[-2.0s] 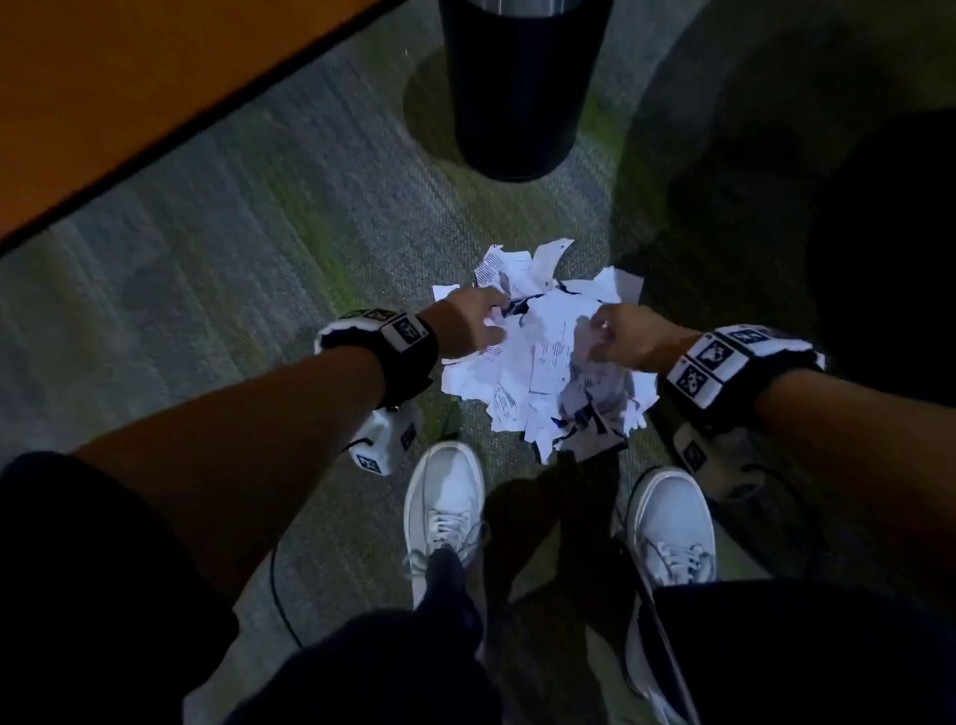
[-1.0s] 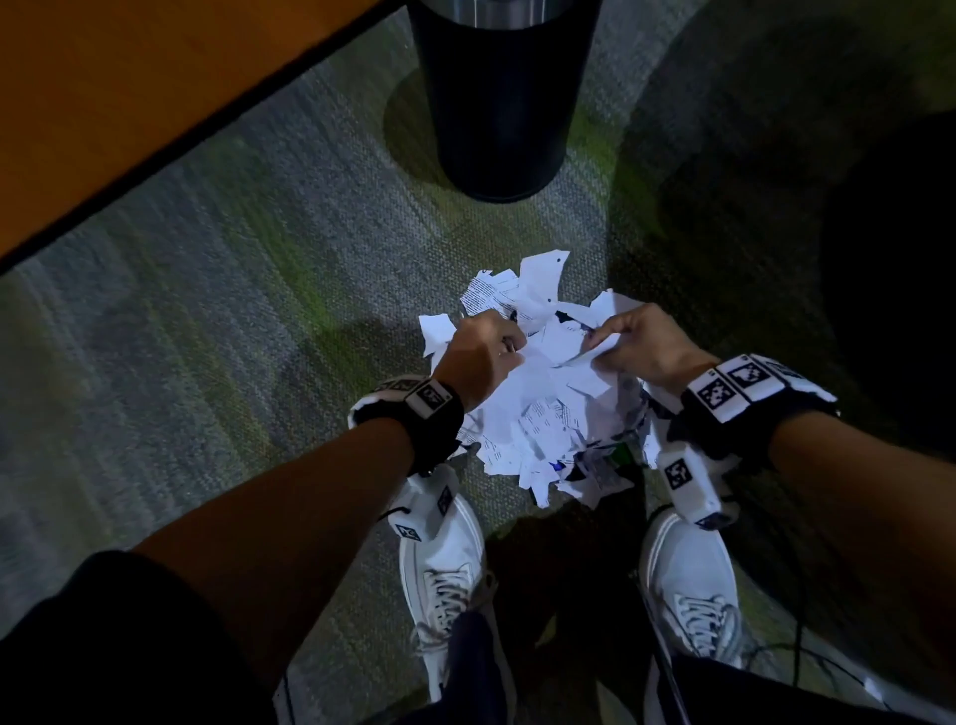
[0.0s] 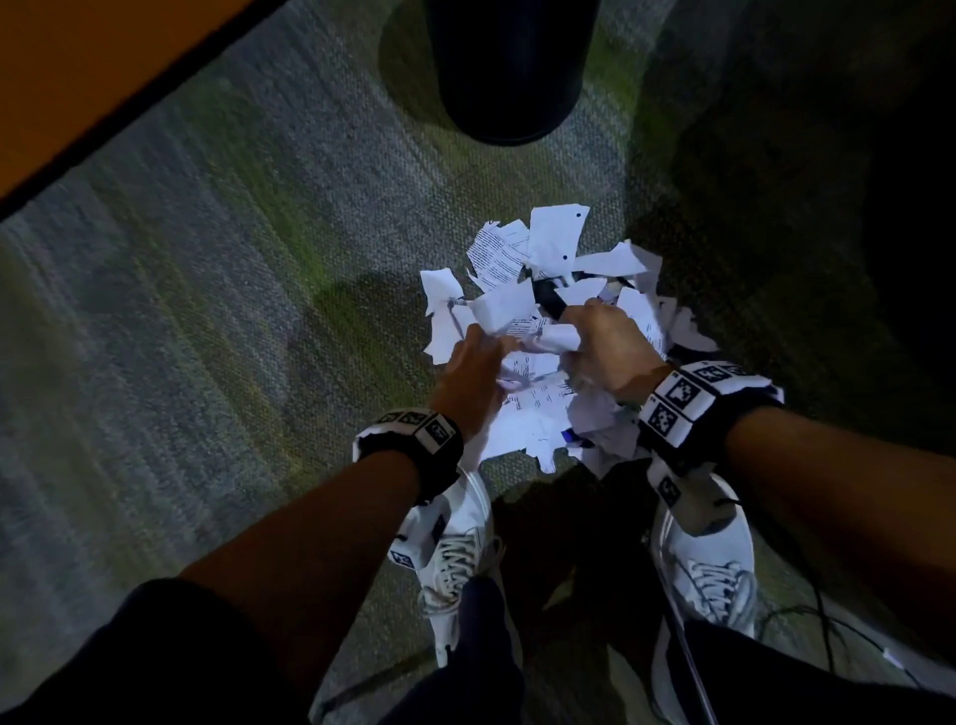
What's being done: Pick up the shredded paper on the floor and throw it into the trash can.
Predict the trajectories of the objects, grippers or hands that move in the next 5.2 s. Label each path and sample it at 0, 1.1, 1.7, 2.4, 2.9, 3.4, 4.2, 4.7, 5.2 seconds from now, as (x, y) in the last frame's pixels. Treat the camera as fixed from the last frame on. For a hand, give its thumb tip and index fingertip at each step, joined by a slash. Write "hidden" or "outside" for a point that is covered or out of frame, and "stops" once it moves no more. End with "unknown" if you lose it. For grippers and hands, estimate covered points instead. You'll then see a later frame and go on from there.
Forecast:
handful of torn white paper: (535, 336) (565, 321) (540, 111) outside hidden hidden hidden hidden hidden
handful of torn white paper: hidden hidden hidden (568, 234) (568, 234) (568, 234) (563, 255) (612, 318) (612, 298)
left hand: (507, 386)/(517, 354) (543, 353)/(511, 351) (437, 62)/(421, 50) outside outside (500, 264)/(476, 225) (522, 272)/(518, 238) (561, 390)/(564, 336) (561, 355)/(542, 342)
right hand: (573, 364)/(566, 338) (590, 316)/(594, 305) (642, 58)/(636, 18) outside outside (560, 244)/(576, 223) (607, 271)/(626, 258) (604, 361)/(640, 291) (644, 324)/(654, 317)

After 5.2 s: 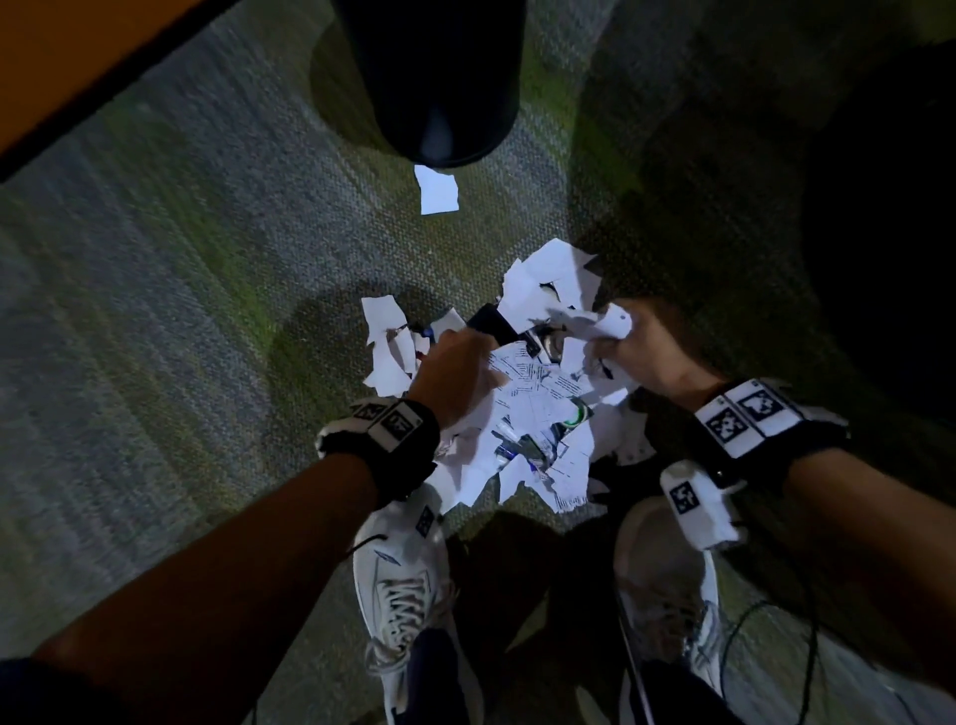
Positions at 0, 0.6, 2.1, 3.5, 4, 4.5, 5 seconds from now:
handful of torn white paper: (545, 329) (542, 273) outside hidden hidden hidden hidden
small bunch of paper scraps: hidden hidden (391, 353) (391, 353) (388, 347) (413, 347) (380, 343)
left hand: (509, 382)/(488, 369) (534, 310)/(498, 282) outside (455, 210)/(445, 206) (378, 368)/(379, 294) (396, 388)/(400, 336) (372, 358)/(373, 318)
right hand: (590, 347)/(599, 340) (542, 271)/(556, 257) outside (583, 296)/(596, 297) (446, 343)/(453, 328) (447, 346)/(437, 334) (434, 403)/(406, 362)

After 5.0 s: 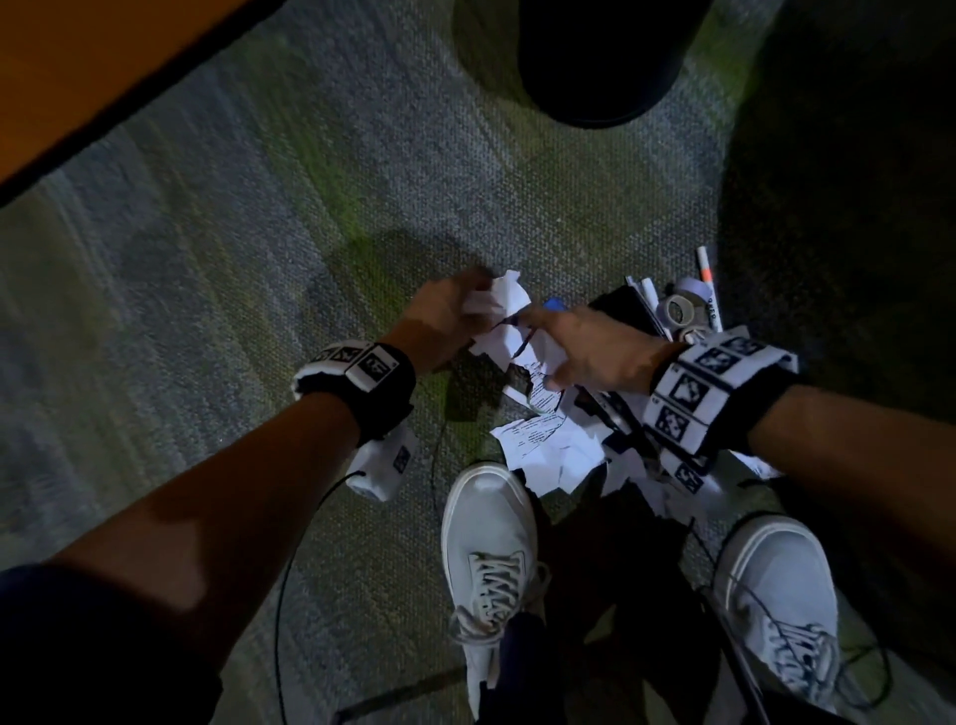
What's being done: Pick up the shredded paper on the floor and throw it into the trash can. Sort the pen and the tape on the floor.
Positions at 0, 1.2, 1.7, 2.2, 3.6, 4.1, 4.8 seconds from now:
small bunch of paper scraps: (497, 311) (505, 350) (485, 351) (506, 351) hidden hidden hidden
black phone: (624, 311) (624, 311) (624, 311) (624, 311) (624, 311) (624, 311) (688, 310)
green tape roll: hidden (576, 375) (563, 328) (562, 356) hidden hidden hidden
left hand: (492, 326)/(493, 283) (500, 384)/(501, 341) (492, 358)/(480, 319) (505, 355)/(501, 333) outside (589, 341)/(595, 353) (646, 337)/(694, 288)
right hand: (552, 382)/(525, 334) (584, 356)/(573, 328) (577, 323)/(577, 316) (571, 350)/(557, 340) outside (692, 343)/(689, 345) (709, 351)/(733, 367)

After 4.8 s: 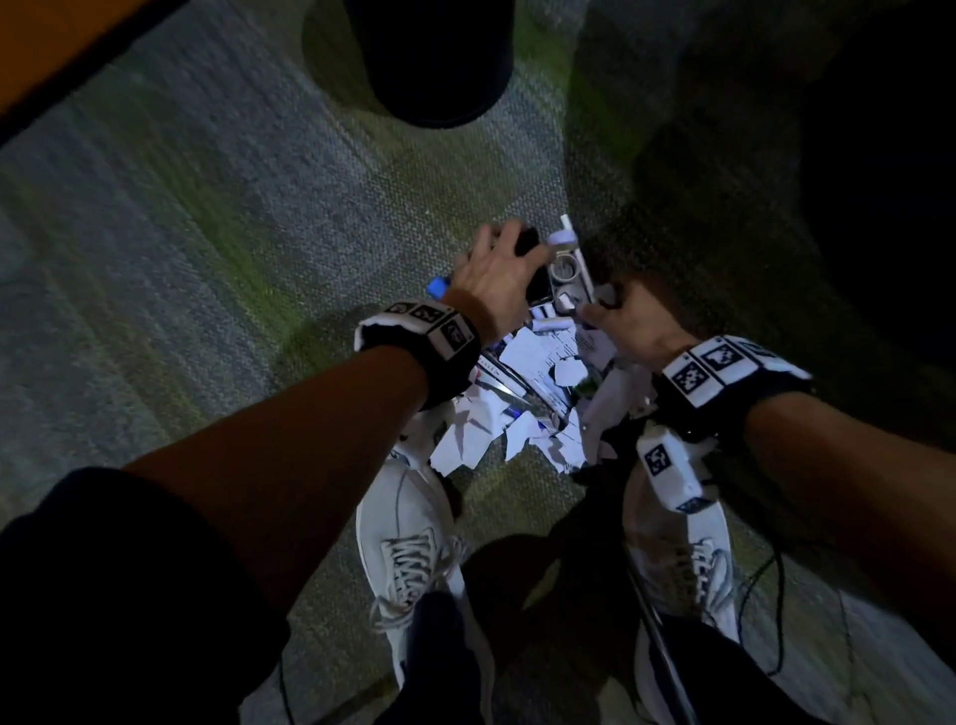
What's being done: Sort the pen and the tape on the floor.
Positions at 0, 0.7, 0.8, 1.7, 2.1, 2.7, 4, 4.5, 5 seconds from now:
bunch of printed paper scraps: hidden (568, 340) (568, 340) (568, 340) (568, 340) (590, 344) (605, 346) (611, 364) (608, 364)
wad of white paper scraps: hidden hidden hidden (620, 393) (620, 393) (614, 389) (620, 407) (632, 354) (653, 343)
black phone: (530, 266) (443, 234) (415, 212) stops
pale tape roll: (562, 301) (562, 301) (562, 301) (612, 282) (598, 289) stops
green tape roll: hidden hidden hidden hidden hidden hidden (597, 384) (595, 349) (580, 342)
light blue pen: hidden (522, 290) (522, 290) (458, 268) stops
left hand: (514, 302)/(547, 252) (455, 266)/(449, 215) (490, 264)/(509, 235) (517, 280)/(537, 284) (492, 299)/(501, 305) (541, 387)/(550, 349) (550, 366)/(537, 357) (559, 369)/(569, 366) (562, 361)/(566, 360)
right hand: (571, 306)/(596, 318) (580, 291)/(579, 293) (576, 291)/(575, 291) (612, 275)/(616, 276) (633, 271)/(628, 278) (569, 357)/(588, 346) (609, 403)/(621, 404) (631, 355)/(656, 305) (658, 325)/(667, 317)

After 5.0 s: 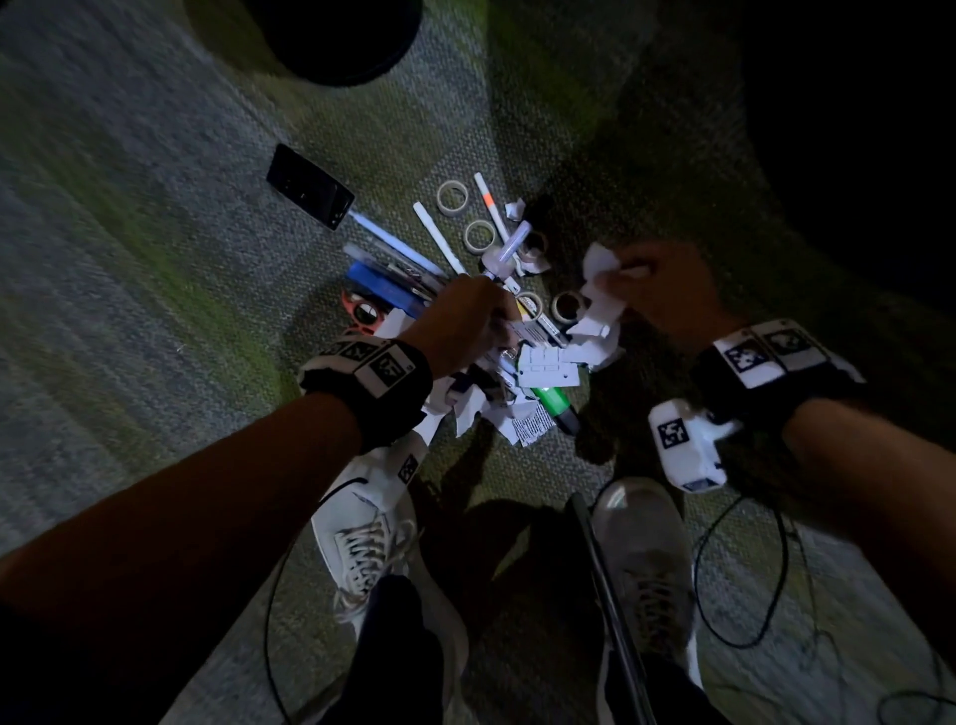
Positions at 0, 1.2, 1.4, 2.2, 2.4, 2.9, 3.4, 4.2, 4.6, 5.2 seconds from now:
bunch of printed paper scraps: (508, 332) (507, 294) (515, 276) (495, 201) (452, 209) (421, 238) (472, 278) (458, 268) (446, 235) outside
wad of white paper scraps: (600, 299) (585, 353) (580, 363) (554, 244) (538, 252) (580, 231) (537, 175) (532, 220) (555, 222) outside
pale tape roll: (532, 247) (532, 247) (532, 247) (518, 191) (514, 144) stops
left hand: (502, 329)/(506, 327) (516, 301)/(500, 304) (515, 285)/(489, 286) (487, 205)/(485, 198) (449, 210)/(441, 210) (425, 234)/(408, 234) (459, 291)/(450, 270) (446, 282)/(448, 255) (448, 245)/(435, 228) outside
right hand: (599, 279)/(609, 270) (573, 382)/(589, 330) (572, 380)/(569, 348) (536, 269)/(552, 234) (524, 278)/(534, 241) (556, 256)/(563, 251) (528, 190)/(535, 176) (507, 247)/(527, 245) (537, 244)/(545, 224) outside

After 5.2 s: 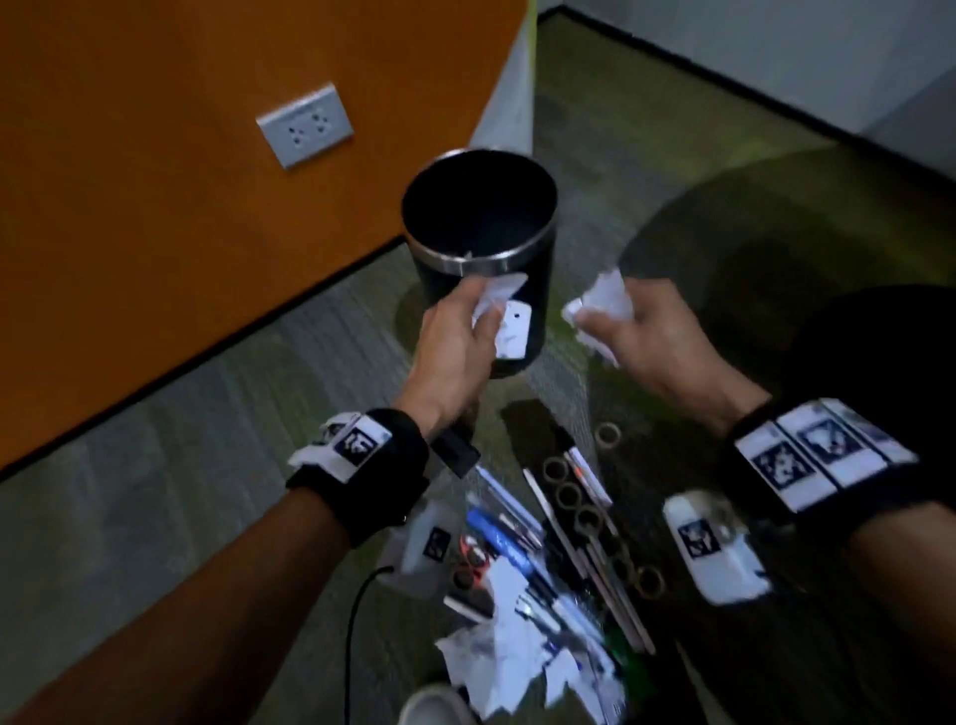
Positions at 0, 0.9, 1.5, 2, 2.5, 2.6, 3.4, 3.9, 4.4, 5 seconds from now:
clump of torn white paper: (505, 655) (505, 655) (505, 655) (505, 655) (505, 655) (505, 655) (516, 649) (495, 662) (535, 650) (556, 676)
white pen: hidden hidden hidden (525, 594) (503, 584) (501, 577) (511, 584) stops
left hand: (501, 305)/(508, 287) (465, 397)/(476, 398) (516, 601)/(484, 558) (469, 565)/(484, 560) (505, 602)/(490, 589) (509, 598)/(497, 586) (473, 633)/(462, 647) (480, 687)/(452, 642) (526, 676)/(510, 665) (523, 689)/(529, 670)
right hand: (574, 313)/(587, 326) (550, 376)/(539, 379) (575, 633)/(592, 618) (586, 584)/(600, 576) (538, 647)/(547, 615) (531, 657)/(539, 619) (595, 720)/(587, 643) (526, 702)/(489, 632) (539, 655)/(533, 643) (579, 681)/(582, 642)

